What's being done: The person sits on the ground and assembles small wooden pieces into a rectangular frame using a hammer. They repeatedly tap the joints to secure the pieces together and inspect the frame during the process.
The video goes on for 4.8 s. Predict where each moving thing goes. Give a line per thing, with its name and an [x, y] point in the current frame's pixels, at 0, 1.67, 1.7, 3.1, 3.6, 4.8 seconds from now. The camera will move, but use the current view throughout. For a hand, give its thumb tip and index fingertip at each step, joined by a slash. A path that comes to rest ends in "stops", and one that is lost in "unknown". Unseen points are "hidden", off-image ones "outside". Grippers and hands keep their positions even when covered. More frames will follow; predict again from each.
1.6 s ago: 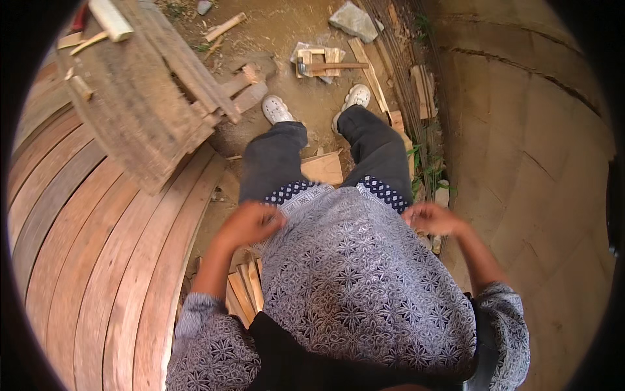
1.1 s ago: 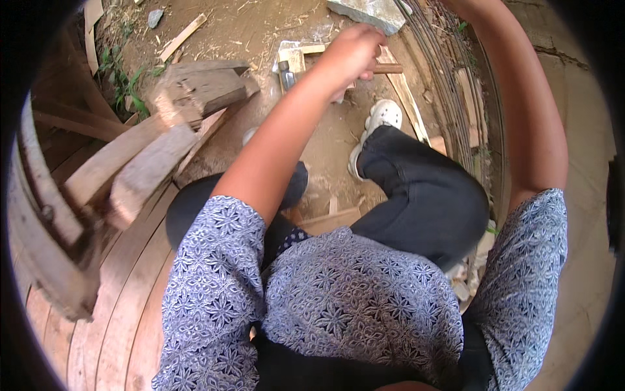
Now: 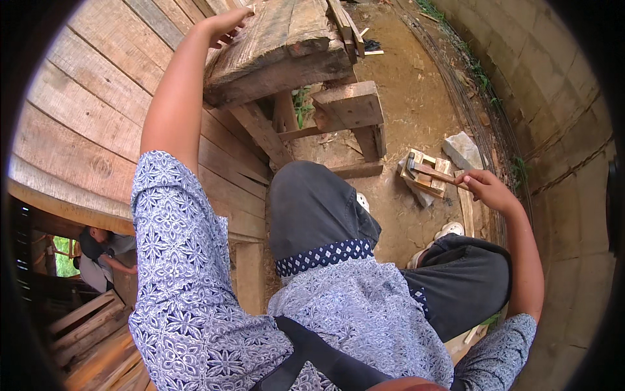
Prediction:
claw hammer with wooden handle: [435, 174] [429, 156] [430, 154] [469, 162] [469, 166] [501, 187]
small rectangular wooden frame: [427, 173] [427, 173] [427, 173] [448, 150] [450, 154] [473, 164]
left hand: [247, 16]/[240, 26] [428, 125]/[427, 123] [428, 125]/[427, 124] [438, 146]/[436, 144] [442, 155]/[441, 153] [485, 193]/[482, 194]
right hand: [464, 178]/[458, 185] [438, 158]/[442, 152] [437, 159]/[441, 152] [458, 160]/[464, 165] [461, 166]/[465, 168] [489, 188]/[492, 189]

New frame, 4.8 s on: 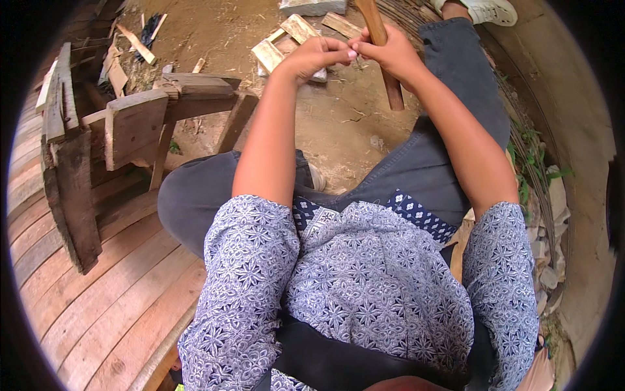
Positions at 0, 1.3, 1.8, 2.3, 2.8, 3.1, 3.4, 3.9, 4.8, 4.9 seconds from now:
claw hammer with wooden handle: [373, 22] [422, 19] [435, 20] [439, 24] [455, 24] [454, 20] [460, 21] [465, 37] [468, 42] [467, 42]
small rectangular wooden frame: [286, 44] [392, 21] [396, 10] [403, 5] outside outside outside outside stops
small metal nail: [352, 49] [390, 19] [396, 22] [404, 26] [423, 15] [421, 8] [427, 4] [431, 8] [436, 13] [436, 13]
left hand: [355, 56]/[353, 59] [372, 17]/[371, 18] [380, 16]/[376, 12] [396, 18]/[382, 9] [418, 15]/outside [419, 13]/outside [421, 10]/outside [417, 1]/outside [411, 2]/outside [410, 3]/outside
right hand: [353, 44]/[361, 36] [397, 17]/[402, 16] [410, 17]/[415, 15] [416, 21]/[422, 17] [432, 10]/[438, 7] [430, 9]/[435, 8] [439, 2]/[442, 4] [445, 2]/[454, 4] [450, 6]/[459, 6] [449, 5]/[458, 6]

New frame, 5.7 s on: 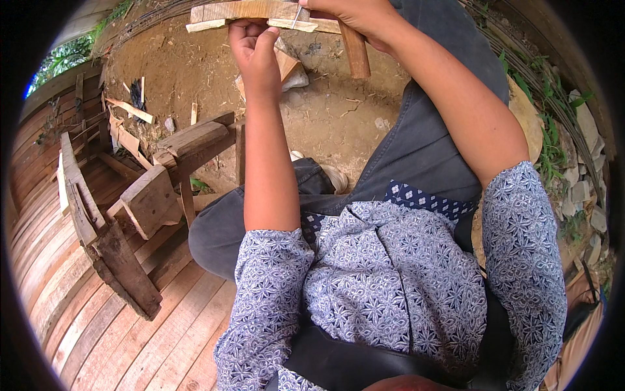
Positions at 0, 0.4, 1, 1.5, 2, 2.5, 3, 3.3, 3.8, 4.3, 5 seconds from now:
claw hammer with wooden handle: [349, 22] [324, 33] [256, 59] [253, 65] [255, 64] [234, 75] [227, 82] [225, 79] [240, 80] [234, 91] [243, 89]
small rectangular wooden frame: [251, 14] [242, 69] [240, 81] [227, 78] [250, 97] [253, 91] [247, 97] [255, 97] stops
small metal nail: [297, 17] [279, 33] [241, 86] [241, 88] [241, 90] [222, 103] [225, 112] [226, 99] [228, 85] stops
left hand: [271, 29]/[259, 12] [252, 68]/[247, 71] [241, 96]/[228, 91] [201, 97]/[204, 94] [215, 101]/[209, 97] [223, 90]/[214, 78] [209, 96]/[206, 87] [221, 94]/[222, 79] [230, 90]/[228, 86] stops
right hand: outside [285, 14]/[298, 3] [241, 79]/[250, 67] [238, 84]/[247, 72] [240, 84]/[249, 73] [223, 97]/[230, 84] [222, 107]/[231, 95] [215, 93]/[220, 84] [218, 85]/[226, 79] [230, 107]/[240, 102] [240, 107]/[249, 102]

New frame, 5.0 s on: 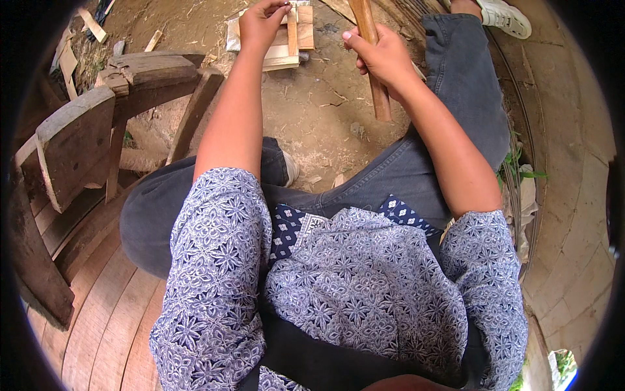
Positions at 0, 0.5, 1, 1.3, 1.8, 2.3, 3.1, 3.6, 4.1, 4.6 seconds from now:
claw hammer with wooden handle: [365, 22] [331, 29] [317, 26] [313, 33] [316, 27] [347, 26] [365, 24] [338, 34] [316, 35] [317, 26]
left hand: [285, 12]/[283, 7] [284, 13]/[282, 11] [281, 13]/[280, 9] [281, 15]/[280, 12] [278, 15]/[276, 11] [287, 12]/[286, 10] [296, 11]/[296, 6] [291, 12]/[292, 9] [282, 17]/[279, 15] [273, 20]/[271, 15]
right hand: [343, 36]/[350, 39] [327, 45]/[339, 51] [311, 42]/[323, 44] [310, 45]/[320, 44] [307, 40]/[317, 38] [334, 35]/[336, 31] [355, 29]/[357, 31] [330, 44]/[335, 41] [308, 46]/[314, 42] [298, 31]/[304, 26]

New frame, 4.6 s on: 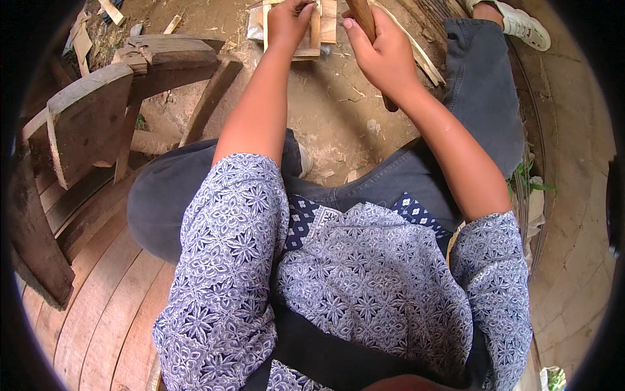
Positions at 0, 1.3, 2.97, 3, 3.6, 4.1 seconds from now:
claw hammer with wooden handle: [362, 20] [344, 33] outside outside outside [301, 26]
small metal nail: hidden [317, 10] [291, 4] [291, 5] [286, 10] hidden
left hand: [309, 8]/[307, 3] [313, 15]/[309, 10] [294, 9]/[284, 5] [295, 9]/[284, 6] [292, 19]/[283, 16] [291, 8]/[280, 6]
right hand: [344, 22]/[348, 17] [341, 48]/[346, 42] [300, 27]/[304, 5] [300, 28]/[305, 4] [295, 32]/[301, 10] [296, 43]/[299, 25]

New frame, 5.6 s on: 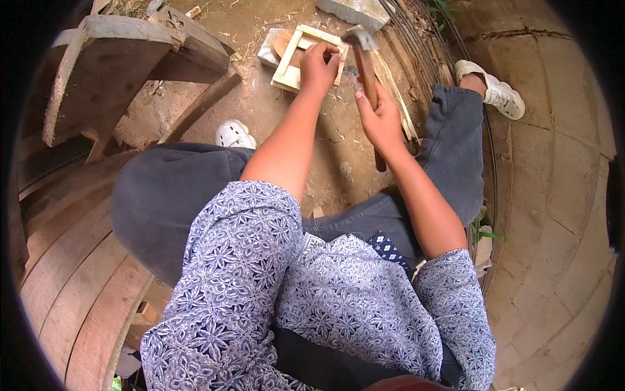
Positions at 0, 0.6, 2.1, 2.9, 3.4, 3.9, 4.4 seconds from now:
claw hammer with wooden handle: [369, 82] [388, 85] [392, 85] [398, 111] [361, 107] [389, 112] [368, 109]
small rectangular wooden frame: [309, 60] [310, 61] [324, 56] [325, 70] [300, 72] [302, 74] [309, 71]
small metal nail: [337, 51] [341, 53] [353, 52] hidden hidden hidden hidden
left hand: [339, 57]/[335, 54] [340, 55]/[339, 52] [351, 54]/[348, 52] [343, 93]/[335, 83] [323, 94]/[314, 85] [323, 95]/[314, 86] [331, 93]/[322, 83]
right hand: [359, 93]/[362, 81] [371, 100]/[374, 81] [380, 93]/[381, 84] [384, 121]/[397, 93] [355, 117]/[364, 93] [364, 127]/[383, 96] [363, 120]/[373, 97]

